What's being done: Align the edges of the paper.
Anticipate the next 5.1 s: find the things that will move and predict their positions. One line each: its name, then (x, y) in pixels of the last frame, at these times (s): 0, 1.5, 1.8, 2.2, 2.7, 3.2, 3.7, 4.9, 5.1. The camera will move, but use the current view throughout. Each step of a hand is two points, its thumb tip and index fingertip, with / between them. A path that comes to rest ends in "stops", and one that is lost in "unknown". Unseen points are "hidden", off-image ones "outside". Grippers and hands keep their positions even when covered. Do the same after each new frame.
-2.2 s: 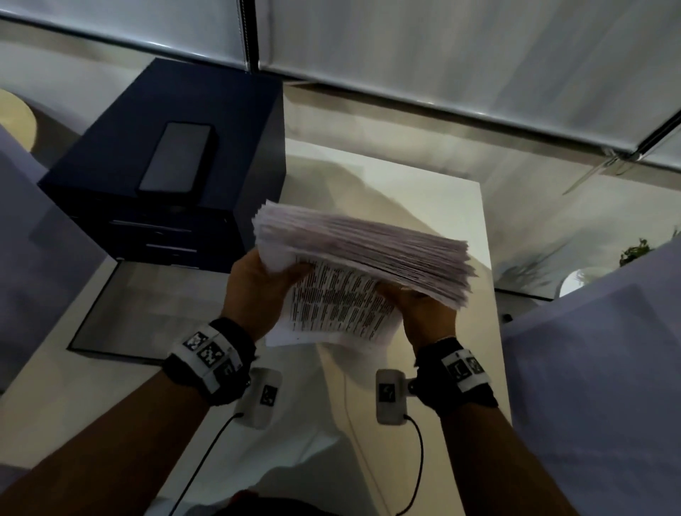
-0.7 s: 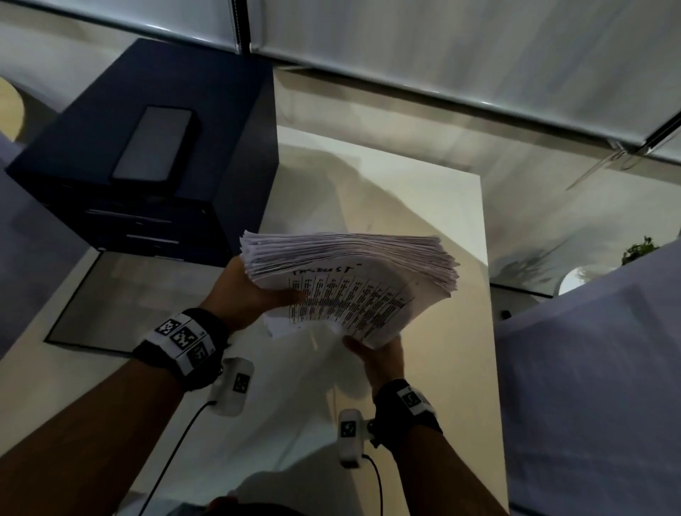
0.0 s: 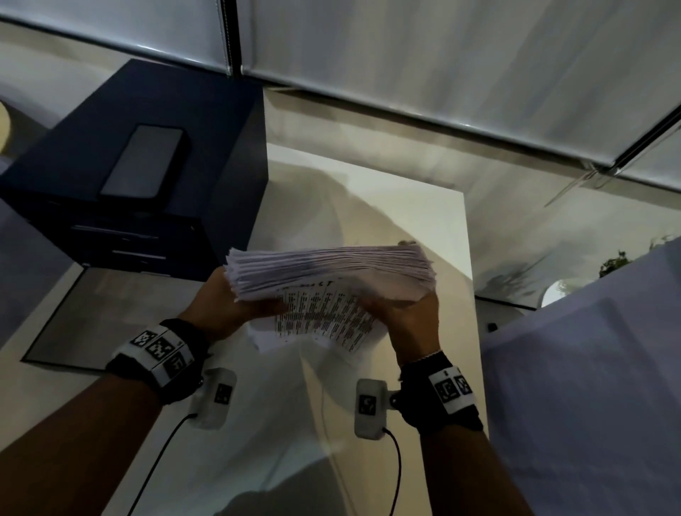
stack of printed papers: (328, 293) (320, 279) (324, 275) (330, 285) (327, 285) (330, 286) (324, 294) (325, 289) (320, 286)
left hand: (293, 304)/(291, 263) (257, 239)/(242, 198) (250, 230)/(242, 189) (292, 288)/(272, 215) (287, 277)/(273, 254) (294, 293)/(287, 284) (285, 301)/(256, 272) (279, 290)/(263, 265) (263, 258)/(254, 234)
right hand: (358, 300)/(396, 257) (358, 298)/(369, 282) (358, 301)/(375, 276) (365, 294)/(378, 280) (355, 298)/(372, 280) (360, 309)/(366, 306) (356, 313)/(375, 295) (368, 300)/(399, 275) (393, 265)/(402, 252)

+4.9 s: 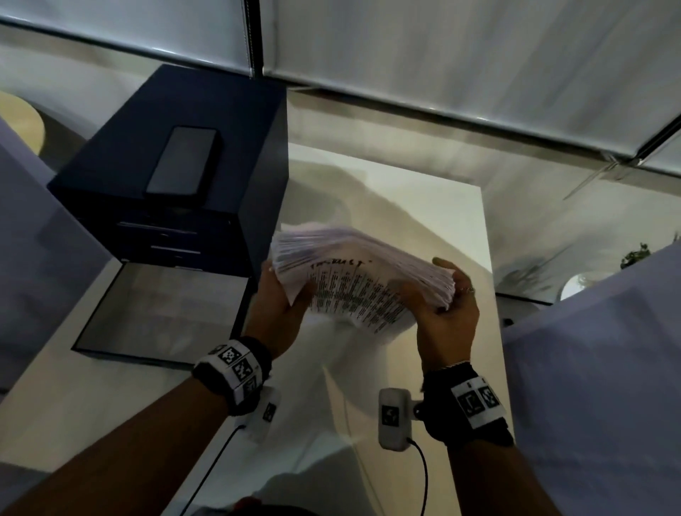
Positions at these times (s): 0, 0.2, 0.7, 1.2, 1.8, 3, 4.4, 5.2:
left hand: (313, 280)/(295, 258) (303, 248)/(290, 228) (319, 232)/(297, 207) (329, 265)/(315, 238) (331, 270)/(314, 233) (316, 276)/(322, 257) (297, 231)/(292, 199) (315, 269)/(300, 249)
right hand: (400, 289)/(430, 265) (427, 254)/(434, 242) (394, 277)/(434, 245) (411, 270)/(432, 260) (407, 281)/(440, 246) (398, 267)/(394, 273) (387, 299)/(400, 277) (390, 291)/(407, 271)

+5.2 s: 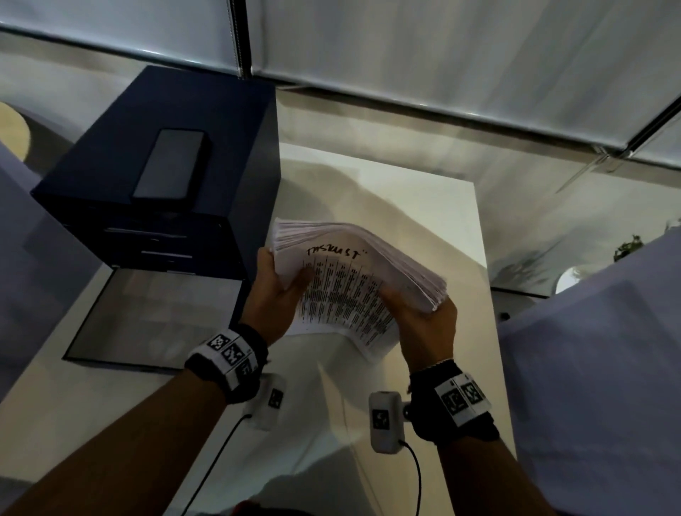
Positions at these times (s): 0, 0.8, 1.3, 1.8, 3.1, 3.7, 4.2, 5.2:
left hand: (308, 270)/(292, 251) (317, 275)/(314, 258) (317, 296)/(311, 271) (313, 284)/(292, 253) (302, 288)/(289, 259) (310, 298)/(314, 260) (321, 290)/(322, 261) (310, 274)/(313, 253)
right hand: (384, 291)/(400, 270) (384, 285)/(402, 269) (371, 306)/(389, 289) (373, 306)/(391, 282) (377, 309)/(392, 289) (384, 303)/(397, 282) (378, 312)/(416, 285) (377, 289)/(404, 263)

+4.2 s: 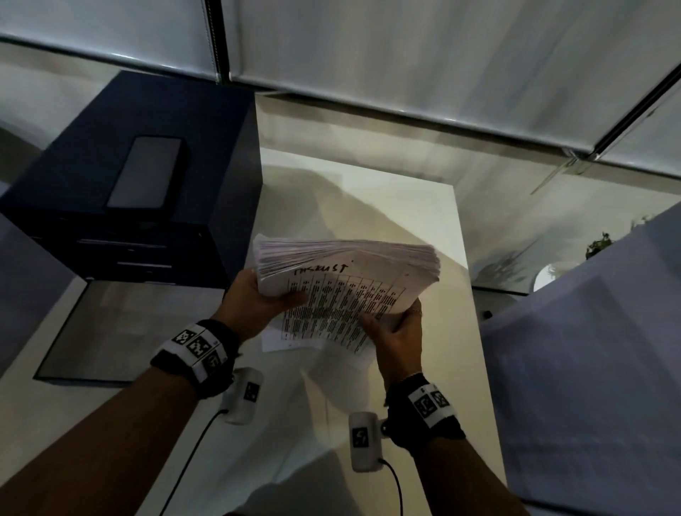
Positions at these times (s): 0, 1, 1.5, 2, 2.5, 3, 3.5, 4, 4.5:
stack of printed papers: (340, 291) (335, 289) (326, 280) (333, 285) (334, 277) (341, 274) (340, 284) (313, 350) (344, 340)
left hand: (305, 296)/(305, 268) (293, 281)/(296, 259) (295, 267)/(283, 247) (294, 262)/(274, 228) (282, 249)/(252, 205) (299, 265)/(295, 245) (299, 280)/(295, 269) (290, 343)/(269, 343) (298, 296)/(292, 274)
right hand: (362, 317)/(399, 288) (361, 294)/(387, 267) (356, 289)/(375, 270) (367, 287)/(393, 261) (368, 291)/(382, 277) (365, 293)/(372, 285) (377, 299)/(390, 285) (356, 382)/(367, 378) (411, 344)/(407, 334)

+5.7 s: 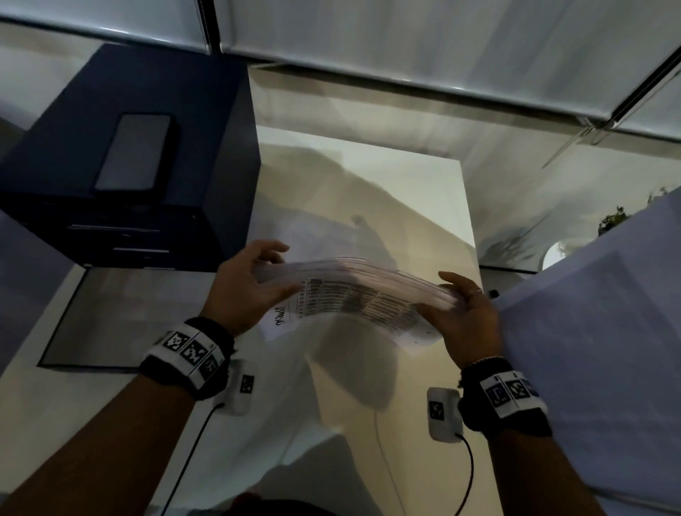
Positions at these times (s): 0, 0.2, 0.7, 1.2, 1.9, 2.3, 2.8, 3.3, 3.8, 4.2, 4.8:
stack of printed papers: (356, 297) (359, 297) (354, 302) (357, 297) (360, 294) (357, 299) (349, 296) (351, 293) (365, 292) (353, 294) (351, 273)
left hand: (300, 283)/(287, 247) (320, 292)/(315, 251) (310, 295)/(310, 273) (325, 297)/(318, 270) (327, 295)/(321, 272) (324, 281)/(319, 269) (314, 284)/(315, 272) (334, 299)/(330, 267) (358, 293)/(358, 273) (320, 268)/(323, 257) (307, 264)/(301, 240)
right hand: (417, 311)/(435, 279) (409, 304)/(417, 283) (409, 295)/(413, 276) (394, 305)/(422, 259) (384, 301)/(410, 261) (393, 292)/(404, 258) (395, 293)/(398, 287) (370, 311)/(385, 259) (404, 300)/(433, 250) (402, 295)/(434, 279) (386, 277)/(400, 258)

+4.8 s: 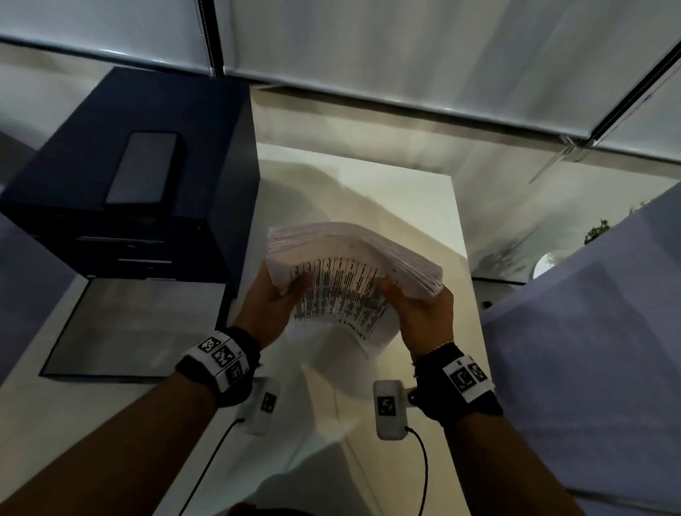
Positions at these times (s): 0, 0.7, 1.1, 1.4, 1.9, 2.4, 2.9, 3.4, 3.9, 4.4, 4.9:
stack of printed papers: (349, 281) (347, 277) (349, 270) (347, 272) (351, 272) (356, 273) (360, 265) (352, 263) (342, 280) (340, 273) (345, 287)
left hand: (307, 272)/(301, 251) (286, 211)/(295, 218) (275, 227)/(284, 203) (250, 230)/(265, 214) (311, 289)/(260, 205) (315, 269)/(313, 240) (325, 242)/(328, 229) (315, 226)/(310, 217) (300, 253)/(285, 239) (267, 215)/(278, 212) (312, 273)/(303, 252)
right hand: (382, 285)/(394, 266) (434, 240)/(444, 224) (381, 285)/(415, 250) (382, 288)/(403, 261) (387, 285)/(399, 267) (400, 277)/(434, 249) (389, 275)/(422, 246) (390, 277)/(404, 258) (376, 286)/(400, 262) (380, 272)/(419, 241) (379, 292)/(394, 275)

